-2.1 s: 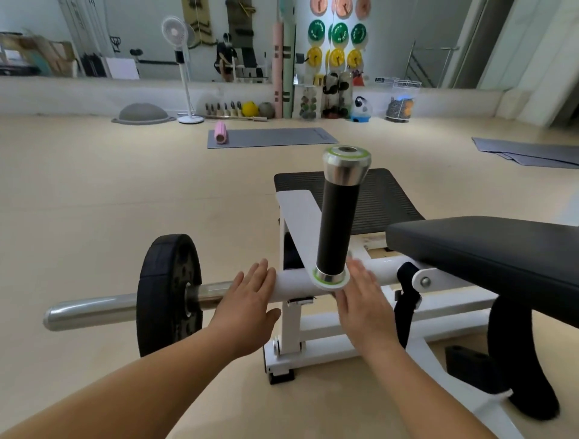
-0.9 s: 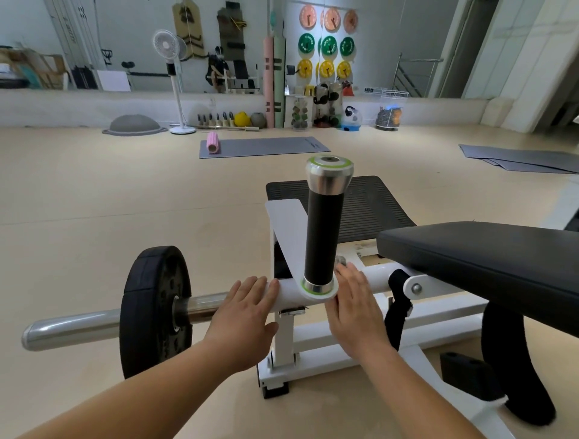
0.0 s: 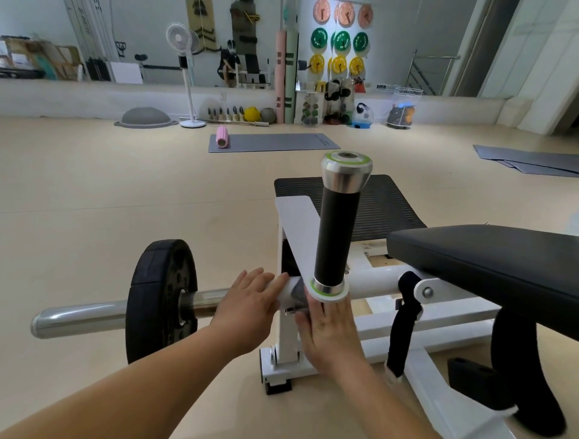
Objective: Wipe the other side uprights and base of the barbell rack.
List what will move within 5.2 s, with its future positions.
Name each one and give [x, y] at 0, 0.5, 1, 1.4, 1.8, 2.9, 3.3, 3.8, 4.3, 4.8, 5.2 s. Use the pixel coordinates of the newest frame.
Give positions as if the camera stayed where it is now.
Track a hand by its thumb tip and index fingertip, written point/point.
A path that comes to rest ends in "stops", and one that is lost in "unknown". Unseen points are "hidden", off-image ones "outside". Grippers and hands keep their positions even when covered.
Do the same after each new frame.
gray cleaning cloth: [299, 293] [298, 290] [307, 285] [349, 316] [401, 420] outside outside outside outside outside outside
left hand: [277, 294]/[284, 267] [277, 292]/[284, 265] [277, 294]/[283, 263] [301, 315]/[311, 306] [370, 406]/[382, 382] outside outside outside outside outside outside
right hand: [303, 310]/[311, 276] [301, 306]/[310, 274] [308, 300]/[315, 270] [351, 336]/[350, 328] [409, 421]/[401, 415] outside outside outside outside outside outside

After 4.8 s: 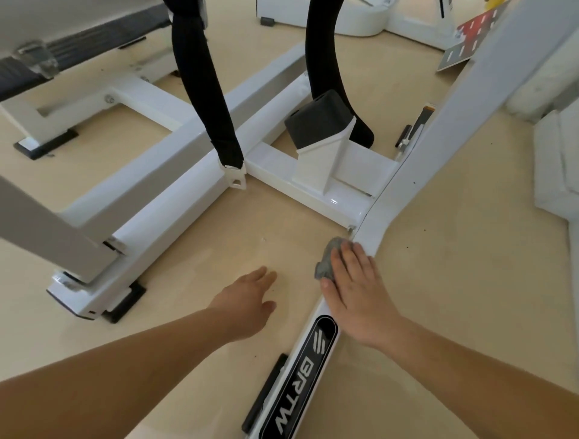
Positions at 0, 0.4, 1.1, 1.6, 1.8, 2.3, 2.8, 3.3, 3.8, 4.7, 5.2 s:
gray cleaning cloth: [328, 260] [294, 332] [297, 330] [314, 334] [350, 341] [347, 325] [356, 283] [356, 285] [359, 287] [365, 264] [314, 374]
left hand: [274, 299]/[276, 265] [249, 331]/[255, 294] [260, 336]/[264, 298] [304, 308]/[311, 275] [343, 326]/[323, 286] [333, 318]/[321, 280] [350, 285]/[345, 244] [349, 287]/[345, 240] [354, 292]/[343, 238] [359, 266]/[347, 226] [308, 382]/[295, 320]
right hand: [325, 276]/[336, 245] [300, 359]/[301, 314] [303, 346]/[292, 320] [313, 332]/[311, 288] [358, 290]/[350, 263] [350, 275]/[350, 250] [364, 265]/[352, 245] [363, 266]/[351, 249] [367, 264]/[354, 242] [388, 266]/[362, 241] [347, 280]/[358, 249]

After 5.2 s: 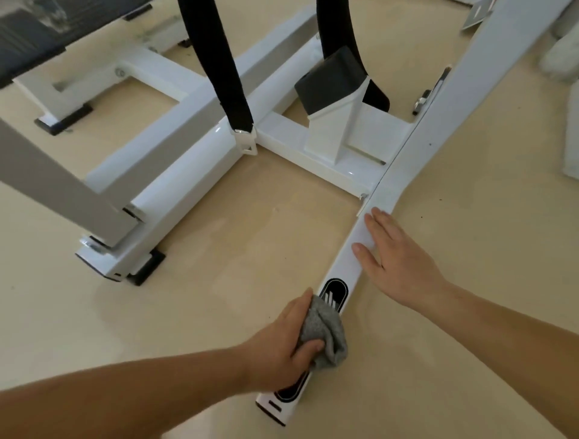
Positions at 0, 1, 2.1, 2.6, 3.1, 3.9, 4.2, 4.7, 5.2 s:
gray cleaning cloth: [325, 331] [412, 285] [392, 204] [393, 203] [359, 264] [325, 344] [379, 227] [374, 225] [373, 214]
left hand: [319, 338]/[306, 283] [415, 292]/[403, 238] [296, 283]/[287, 248] [293, 285]/[282, 252] [277, 307]/[267, 271] [283, 317]/[274, 279] [299, 291]/[290, 252] [314, 264]/[310, 225] [324, 268]/[320, 216]
right hand: [358, 244]/[369, 215] [420, 261]/[403, 253] [375, 221]/[378, 202] [377, 217]/[381, 199] [348, 285]/[338, 266] [286, 387]/[307, 329] [351, 251]/[367, 226] [352, 252]/[358, 225] [372, 227]/[347, 217]

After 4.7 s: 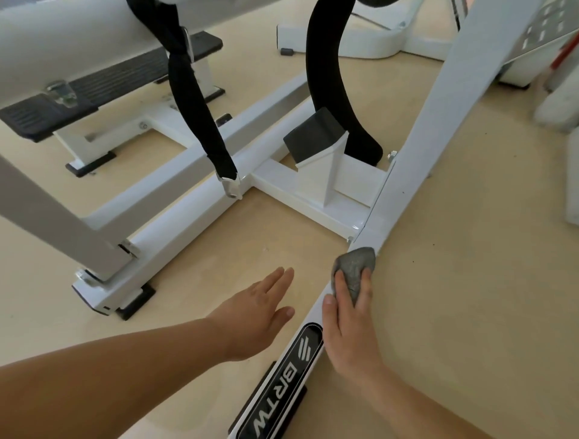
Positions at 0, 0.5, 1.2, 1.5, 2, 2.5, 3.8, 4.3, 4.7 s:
gray cleaning cloth: [353, 269] [342, 258] [186, 247] [171, 225] [191, 214] [199, 204] [211, 199] [211, 200] [224, 188]
left hand: [291, 306]/[290, 266] [294, 311]/[296, 258] [186, 245]/[197, 239] [160, 261]/[178, 226] [193, 232]/[193, 207] [200, 221]/[196, 199] [202, 221]/[208, 195] [210, 221]/[210, 195] [225, 195]/[224, 178]
right hand: [328, 295]/[339, 268] [337, 271]/[319, 260] [233, 239]/[241, 257] [238, 261]/[248, 257] [243, 259]/[255, 254] [255, 243]/[254, 253] [247, 269]/[257, 257] [249, 262]/[258, 258] [250, 267]/[258, 256]

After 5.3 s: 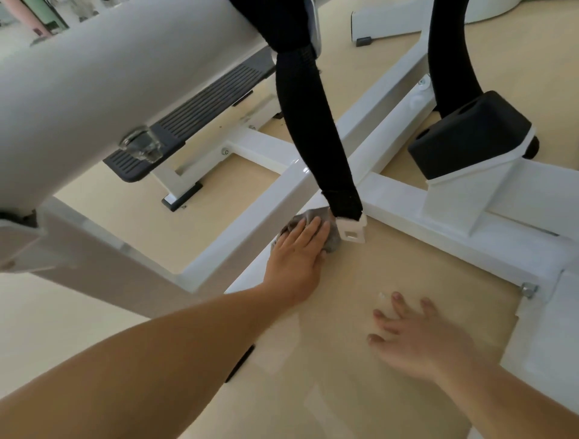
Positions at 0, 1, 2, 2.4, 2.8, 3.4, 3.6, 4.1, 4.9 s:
gray cleaning cloth: [315, 229] [295, 284] [303, 286] [338, 236] [293, 293] [282, 365] [281, 341] [263, 307] [236, 323]
left hand: [320, 247]/[324, 220] [289, 292]/[300, 270] [289, 300]/[305, 278] [330, 244]/[347, 233] [285, 298]/[301, 285] [270, 350]/[291, 337] [213, 371]/[220, 347] [201, 389]/[190, 348] [213, 405]/[203, 345]
right hand: [370, 330]/[370, 305] [367, 325]/[374, 311] [367, 319]/[371, 313] [372, 324]/[370, 311] [370, 321]/[372, 310] [278, 333]/[265, 328] [277, 319]/[279, 309] [255, 317]/[259, 307] [244, 373]/[230, 327]

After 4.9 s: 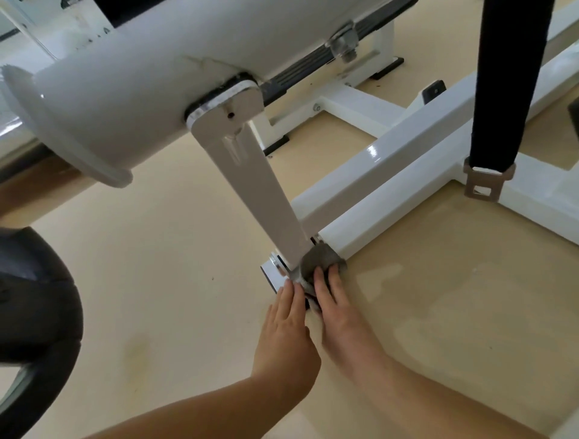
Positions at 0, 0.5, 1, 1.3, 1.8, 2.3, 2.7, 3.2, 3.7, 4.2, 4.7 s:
gray cleaning cloth: [321, 262] [312, 271] [345, 250] [365, 235] [381, 216] [390, 203] [401, 195] [401, 194] [413, 183] [408, 187] [379, 212]
left hand: [298, 323]/[295, 272] [291, 328]/[291, 274] [325, 313]/[333, 267] [364, 316]/[356, 265] [395, 347]/[378, 271] [394, 347]/[379, 273] [393, 345]/[378, 273] [395, 342]/[379, 273] [393, 340]/[379, 274] [393, 344]/[377, 275] [380, 339]/[379, 273]
right hand: [322, 308]/[317, 264] [312, 314]/[307, 267] [350, 281]/[349, 243] [379, 264]/[370, 226] [378, 239]/[386, 211] [377, 220]/[398, 196] [386, 210]/[417, 191] [382, 211]/[419, 191] [401, 186]/[429, 178] [396, 197]/[430, 181] [364, 227]/[399, 205]

